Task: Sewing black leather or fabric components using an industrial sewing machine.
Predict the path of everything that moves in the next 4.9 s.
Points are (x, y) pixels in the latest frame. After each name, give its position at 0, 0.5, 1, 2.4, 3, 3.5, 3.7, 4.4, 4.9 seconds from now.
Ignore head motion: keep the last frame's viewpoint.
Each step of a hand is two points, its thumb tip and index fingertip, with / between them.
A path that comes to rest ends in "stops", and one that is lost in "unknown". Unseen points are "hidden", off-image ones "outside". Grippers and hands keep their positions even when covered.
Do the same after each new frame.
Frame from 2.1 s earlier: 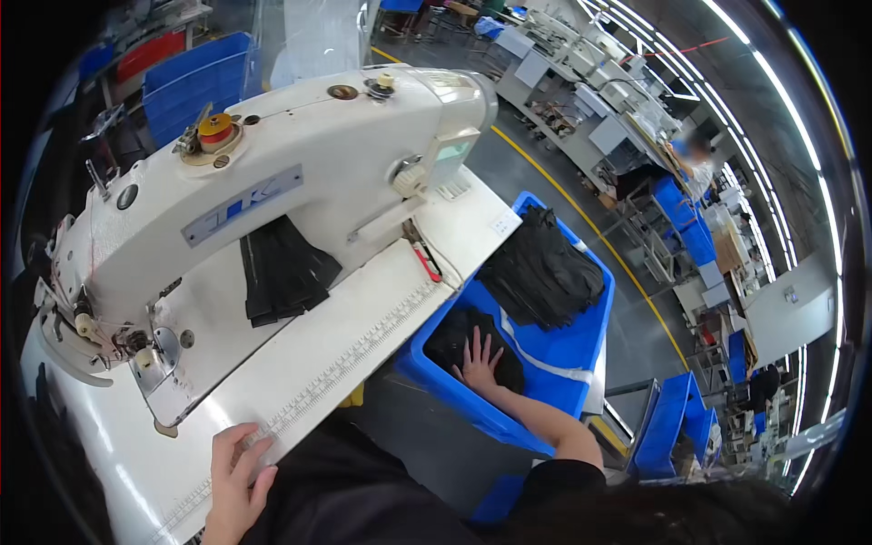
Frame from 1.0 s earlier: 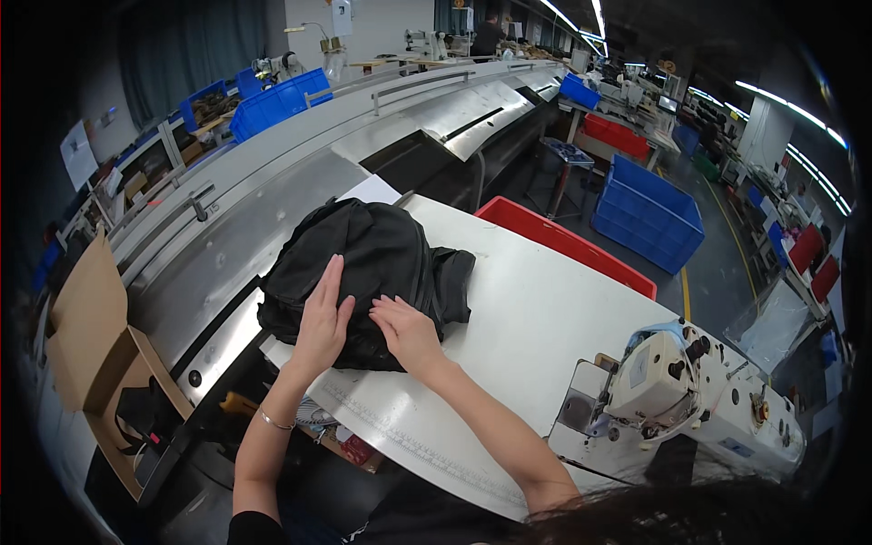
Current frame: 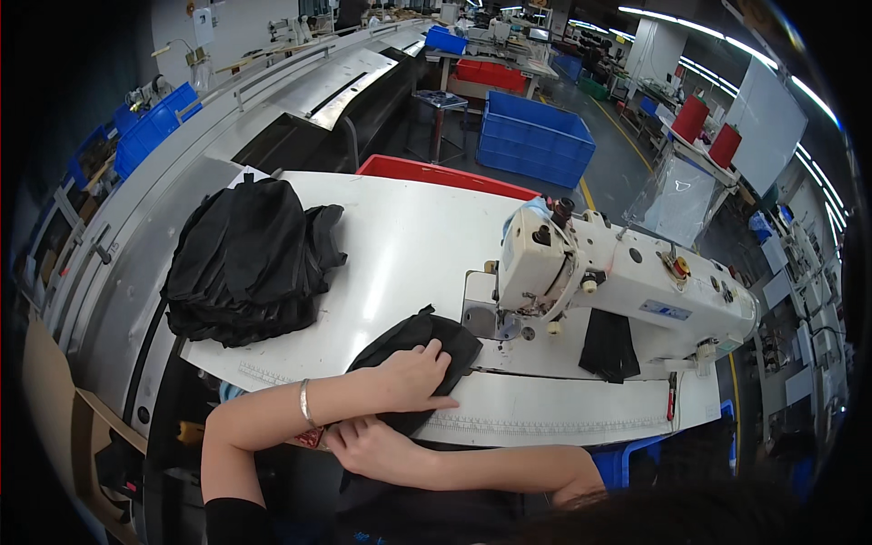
black fabric pouch piece with white label: (416, 361) (414, 364) (451, 370) (457, 354) (459, 330) stops
left hand: (452, 394)/(438, 359) (418, 335)/(423, 325) (468, 314)/(468, 305) (439, 303)/(446, 286) (439, 381)/(455, 369) (548, 399)/(575, 381) (589, 340)/(597, 324) (604, 315)/(604, 299) (622, 409)/(617, 417)
right hand: (347, 444)/(342, 427) (452, 390)/(441, 361) (479, 442)/(463, 408) (483, 406)/(485, 385) (608, 282)/(610, 275) (600, 310)/(602, 299) (602, 320)/(603, 307) (602, 352)/(608, 325) (607, 461)/(597, 444)

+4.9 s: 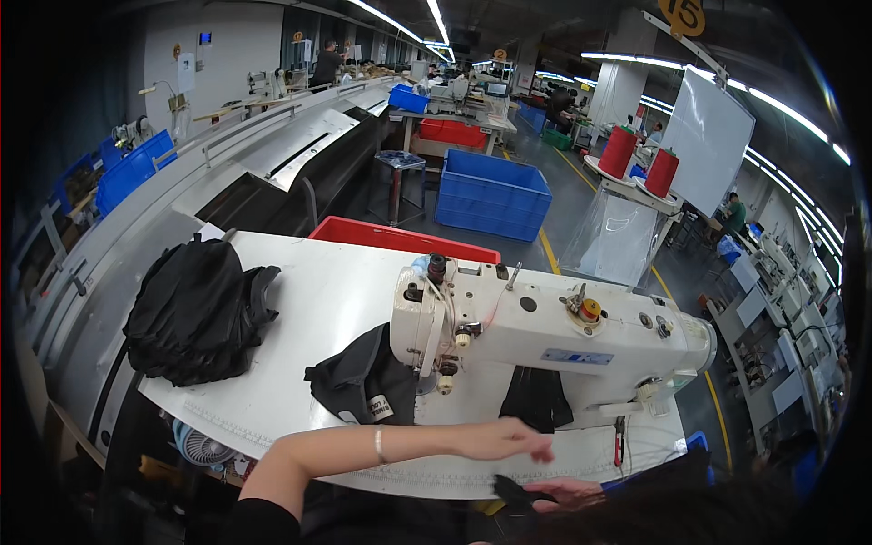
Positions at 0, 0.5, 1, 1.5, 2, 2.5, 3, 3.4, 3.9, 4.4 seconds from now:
black fabric pouch piece with white label: (362, 379) (362, 379) (362, 379) (362, 379) (361, 378) (351, 353) (332, 358) (323, 351) (324, 355) (329, 355)
black zipper strip: (515, 493) (387, 486) (396, 498) (461, 537) (417, 488) (416, 453) (414, 465) (399, 461) stops
left hand: (542, 455)/(542, 462) (384, 490)/(391, 468) (386, 494)/(386, 488) (250, 479)/(249, 467) (396, 450)/(402, 427) (385, 413)/(386, 398) (396, 415)/(403, 395) (374, 407)/(389, 390) (375, 419)/(395, 408) (380, 418)/(398, 408)
right hand: (539, 507)/(524, 491) (405, 494)/(406, 461) (399, 500)/(403, 492) (490, 514)/(481, 513) (418, 507)/(414, 480) (437, 426)/(429, 402) (429, 445)/(420, 427) (407, 453)/(398, 426) (407, 441)/(404, 438) (419, 438)/(413, 423)

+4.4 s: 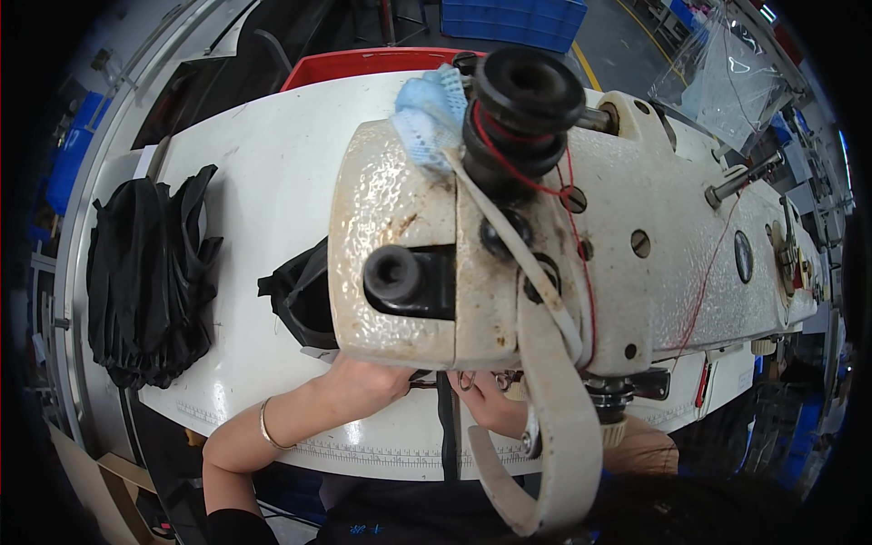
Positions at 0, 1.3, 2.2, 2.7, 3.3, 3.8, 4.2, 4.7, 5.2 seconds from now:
black fabric pouch piece with white label: (302, 297) (307, 287) (330, 301) (334, 314) (305, 348) (319, 370) (310, 316) (374, 374) (372, 400)
black zipper strip: (448, 422) (442, 413) (444, 406) (444, 419) (446, 430) (446, 438) (448, 408) (446, 400) (451, 398)
left hand: (405, 366)/(430, 349) (408, 355)/(430, 331) (396, 401)/(411, 365) (406, 381)/(416, 361) (397, 393)/(424, 376) (416, 413)/(434, 384) (409, 359)/(423, 349) (408, 475)/(406, 465) (383, 463)/(406, 448)
right hand: (465, 378)/(454, 360) (465, 366)/(451, 356) (484, 363)/(466, 330) (468, 376)/(452, 354) (468, 421)/(464, 408) (478, 420)/(466, 400) (473, 381)/(448, 358) (446, 468)/(431, 450) (452, 491)/(443, 461)

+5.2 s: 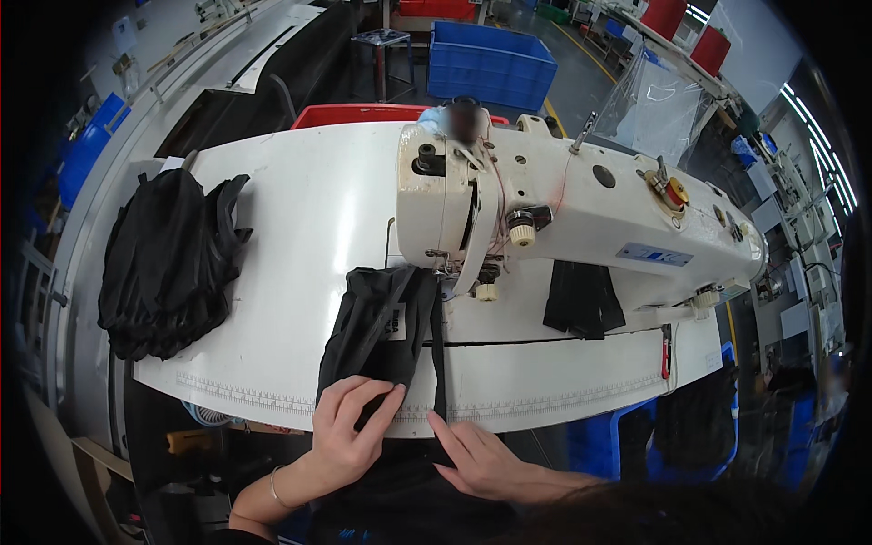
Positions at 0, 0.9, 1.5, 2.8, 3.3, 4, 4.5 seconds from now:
black fabric pouch piece with white label: (379, 334) (381, 347) (383, 348) (430, 359) (402, 310) (366, 242) (378, 215)
black zipper strip: (439, 361) (438, 373) (438, 375) (452, 386) (437, 361) (459, 396) (469, 371)
left hand: (380, 416)/(402, 390) (405, 438)/(421, 421) (408, 433)/(424, 416) (410, 338)/(428, 319) (387, 351)/(412, 330) (409, 334)/(427, 314) (405, 313)/(425, 287)
right hand: (441, 457)/(433, 415) (457, 463)/(446, 436) (453, 464)/(443, 438) (445, 374)/(435, 352) (451, 386)/(450, 363) (478, 316)/(480, 310) (463, 327)/(450, 302)

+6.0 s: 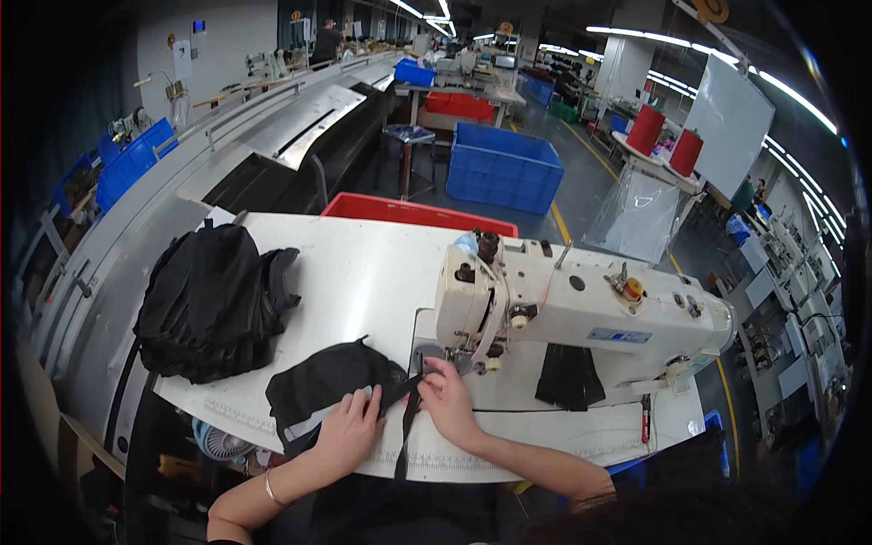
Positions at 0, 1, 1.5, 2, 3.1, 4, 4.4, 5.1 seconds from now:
black fabric pouch piece with white label: (331, 388) (336, 369) (352, 356) (361, 357) (365, 359) (369, 366) (361, 346) (335, 352)
black zipper strip: (409, 416) (428, 408) (431, 422) (449, 403) (440, 442) (440, 442) (449, 390) (447, 407)
left hand: (381, 424)/(376, 391) (419, 352)/(424, 347) (447, 360)/(456, 340) (356, 428)/(370, 404) (369, 402)/(369, 378) (415, 402)/(429, 377) (415, 381)/(424, 363) (401, 402)/(416, 386)
right hand: (421, 383)/(425, 363) (441, 412)/(432, 395) (475, 405)/(463, 390) (455, 495)/(436, 478) (404, 394)/(397, 379) (407, 432)/(411, 404) (440, 495)/(416, 450) (461, 429)/(451, 413)

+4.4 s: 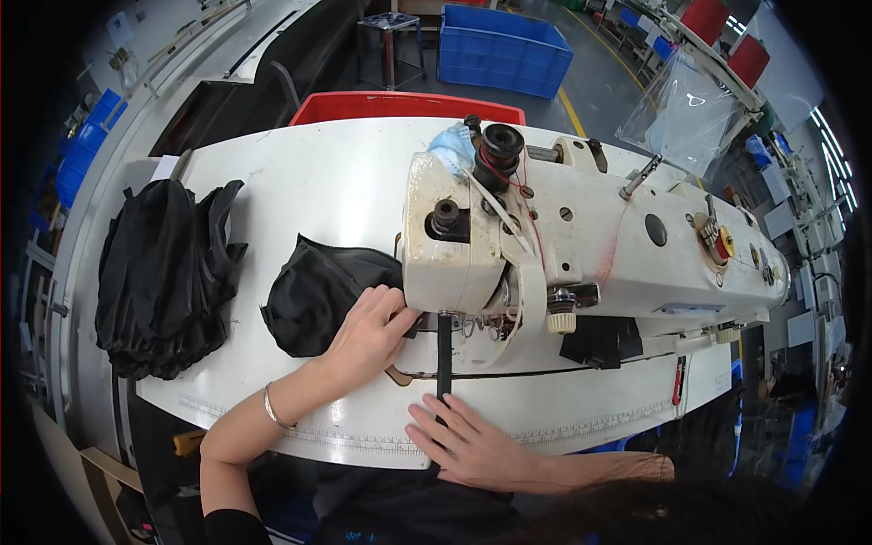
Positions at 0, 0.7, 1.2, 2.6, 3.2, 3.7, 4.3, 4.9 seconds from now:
black fabric pouch piece with white label: (327, 297) (299, 308) (297, 319) (317, 328) (321, 321) (329, 291) stops
black zipper strip: (444, 368) (443, 393) (443, 396) (446, 397) (443, 387) (437, 389) (436, 397) (436, 389)
left hand: (403, 333)/(413, 310) (391, 353)/(407, 332) (396, 373)/(415, 346) (420, 378)/(435, 345) (419, 364)/(441, 340) (419, 353)/(435, 334) (411, 362)/(435, 338) (421, 345)/(438, 326)
right hand: (444, 471)/(410, 428) (466, 387)/(453, 369) (449, 384)/(440, 368) (463, 381)/(454, 369) (470, 373)/(445, 354) (481, 361)/(457, 341) (482, 370)/(460, 350) (477, 356)/(459, 335)

